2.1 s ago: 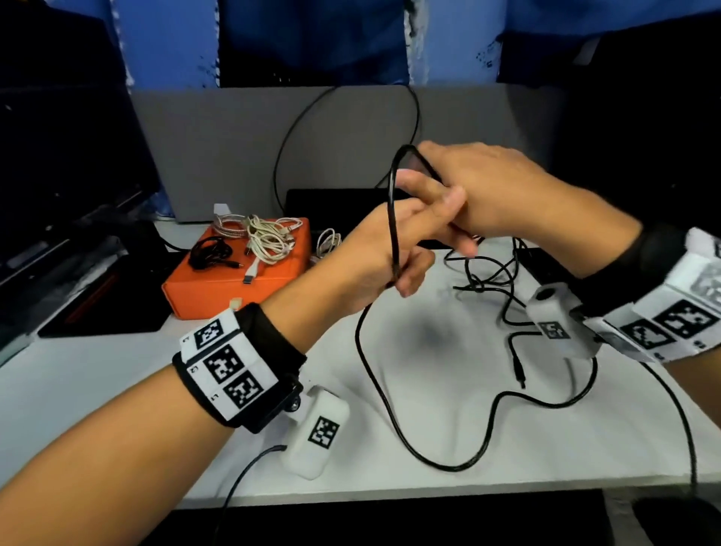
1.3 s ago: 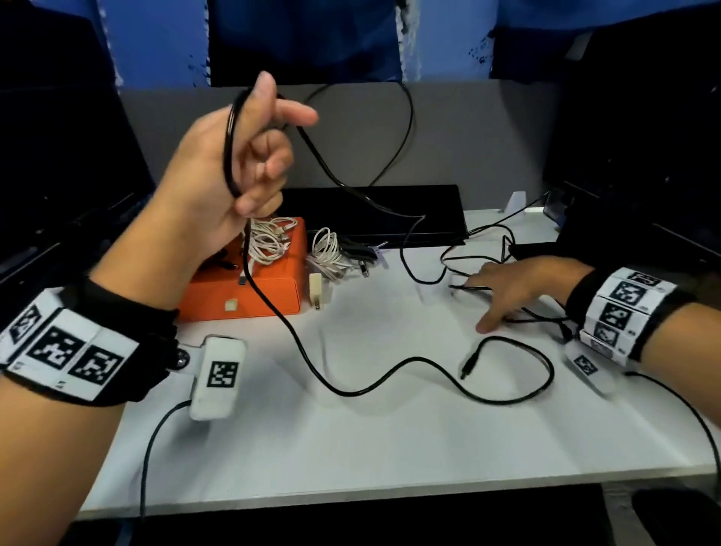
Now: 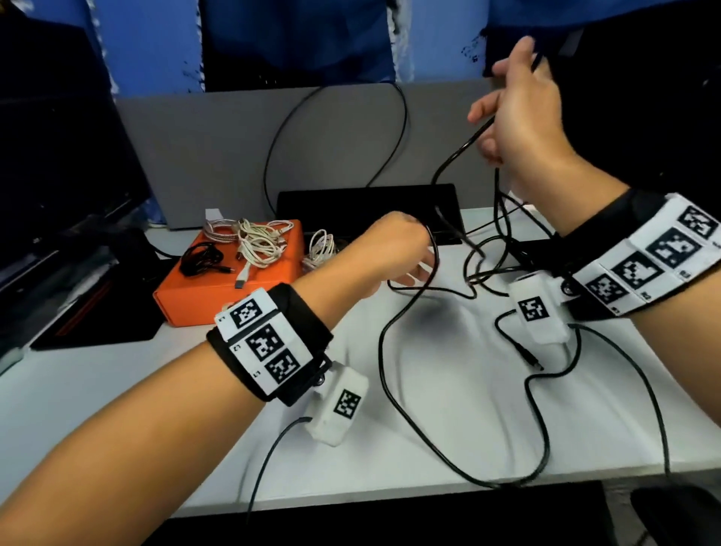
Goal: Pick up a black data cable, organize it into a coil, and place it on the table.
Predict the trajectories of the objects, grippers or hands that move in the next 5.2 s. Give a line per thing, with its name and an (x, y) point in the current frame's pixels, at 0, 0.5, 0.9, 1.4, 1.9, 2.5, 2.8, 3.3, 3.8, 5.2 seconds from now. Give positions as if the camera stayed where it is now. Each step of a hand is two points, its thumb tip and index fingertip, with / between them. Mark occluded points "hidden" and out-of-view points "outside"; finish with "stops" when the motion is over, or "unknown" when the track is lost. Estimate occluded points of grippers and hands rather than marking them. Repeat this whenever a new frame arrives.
long black data cable: (437, 214) (430, 229) (413, 213) (369, 224) (370, 245) (360, 193) (368, 187) (377, 179) (391, 191) (394, 204)
left hand: (416, 244)/(437, 253) (397, 180)/(405, 190) (349, 133)/(329, 186) (258, 92)/(251, 138) (354, 119)/(385, 160) (298, 143)/(307, 135) (301, 114)/(319, 105) (330, 46)/(368, 38) (292, 176)/(301, 182) (390, 202)/(372, 211)
right hand: (527, 46)/(507, 69) (515, 6)/(468, 56) outside/(506, 12) (489, 238)/(518, 232) (383, 243)/(374, 259) (444, 201)/(461, 218) (439, 184)/(448, 161) (366, 259)/(364, 264) (458, 155)/(444, 182) (397, 139)/(374, 195)

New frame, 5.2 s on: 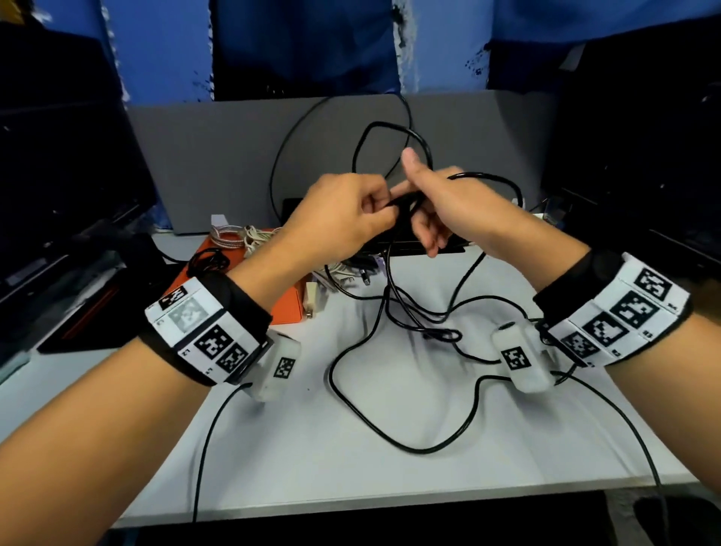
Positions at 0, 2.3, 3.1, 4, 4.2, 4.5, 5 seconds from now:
long black data cable: (400, 214) hidden (418, 273) (421, 278) (443, 301) (413, 133) (406, 83)

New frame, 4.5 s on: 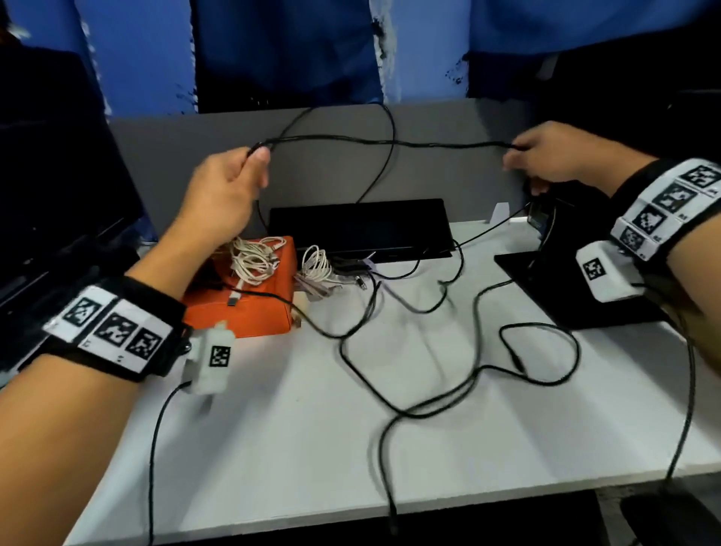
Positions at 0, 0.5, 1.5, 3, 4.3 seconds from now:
long black data cable: (394, 143) (385, 94) (392, 167) (350, 271) (335, 307)
left hand: (266, 149)/(266, 189) (251, 146)/(279, 188) (391, 210)/(397, 247) (327, 241)/(361, 265) (326, 251)/(340, 249)
right hand: (506, 160)/(509, 176) (532, 96)/(523, 153) (506, 72)/(520, 101) (352, 230)/(359, 247) (351, 313)/(353, 320)

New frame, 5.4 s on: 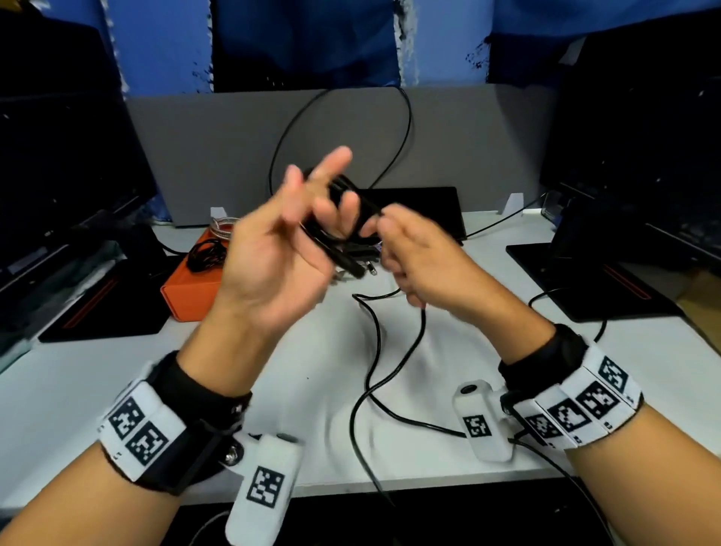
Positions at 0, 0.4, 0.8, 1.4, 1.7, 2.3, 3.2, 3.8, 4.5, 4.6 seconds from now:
long black data cable: (344, 242) (346, 234) (348, 269) (251, 233) (340, 265) (360, 276) (375, 256) (371, 246) stops
left hand: (302, 177)/(348, 167) (357, 246)/(357, 256) (358, 279)/(335, 315) (226, 198)/(237, 194) (325, 213)/(328, 230) (338, 198)/(342, 236) (359, 200)/(348, 251) (343, 205)/(329, 247) (350, 210)/(354, 252) (332, 200)/(357, 224)
right hand: (379, 222)/(369, 246) (344, 318)/(353, 332) (357, 282)/(376, 280) (460, 199)/(479, 217) (361, 216)/(338, 197) (366, 199)/(373, 246) (393, 164)/(408, 238) (373, 239)/(387, 237) (358, 235)/(389, 253) (388, 215)/(402, 233)

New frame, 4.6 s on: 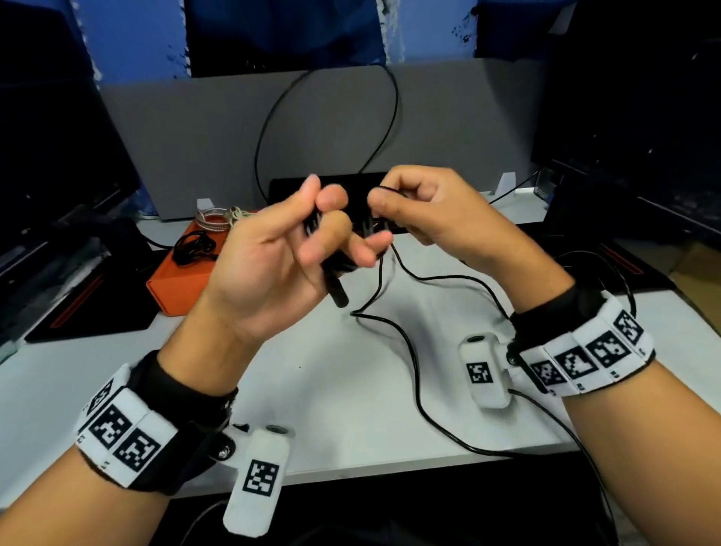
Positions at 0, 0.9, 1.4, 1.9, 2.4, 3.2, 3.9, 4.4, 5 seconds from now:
long black data cable: (355, 231) (336, 250) (348, 255) (296, 227) (336, 253) (339, 242) (320, 253) (338, 240) (294, 183)
left hand: (311, 182)/(336, 206) (333, 221)/(321, 288) (330, 201)/(363, 224) (291, 176)/(318, 180) (333, 210)/(341, 282) (319, 186)/(369, 184) (341, 237)/(315, 285) (318, 190)/(350, 201) (317, 179)/(320, 148)
right hand: (372, 196)/(387, 215) (331, 230)/(334, 214) (353, 186)/(357, 227) (329, 289)/(344, 294) (340, 196)/(318, 189) (358, 182)/(346, 221) (357, 255)/(364, 269) (363, 190)/(349, 219) (316, 261)/(314, 273)

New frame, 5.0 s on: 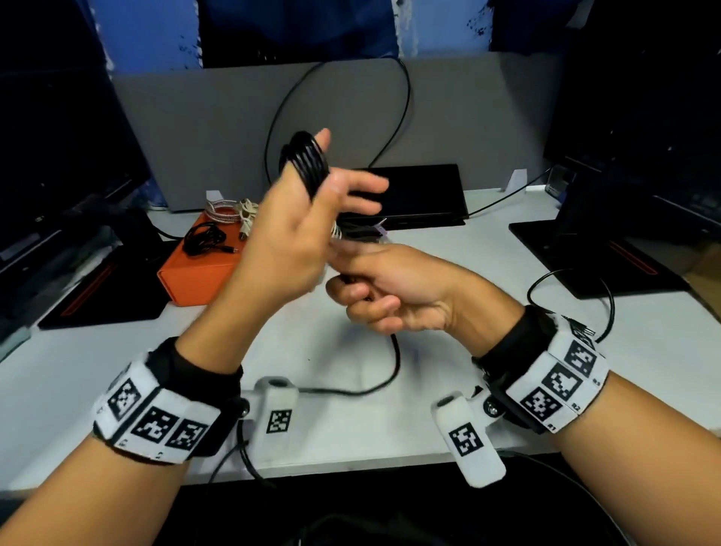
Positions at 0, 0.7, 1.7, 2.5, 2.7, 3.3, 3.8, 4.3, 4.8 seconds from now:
long black data cable: (309, 175) (328, 229) (364, 213) (387, 252) (381, 230) (370, 209) (361, 208) (286, 179) (349, 225)
left hand: (333, 171)/(335, 140) (362, 225)/(355, 276) (339, 162)/(362, 207) (367, 191)/(381, 233) (363, 180)/(382, 189) (348, 163)/(384, 191) (348, 155)/(369, 193) (247, 124)/(266, 134) (348, 203)/(360, 248)
right hand: (328, 253)/(326, 266) (391, 210)/(424, 200) (380, 150)/(366, 214) (364, 199)/(393, 234) (379, 158)/(370, 210) (385, 143)/(375, 199) (391, 141)/(356, 195) (337, 250)/(320, 249) (363, 198)/(368, 194)

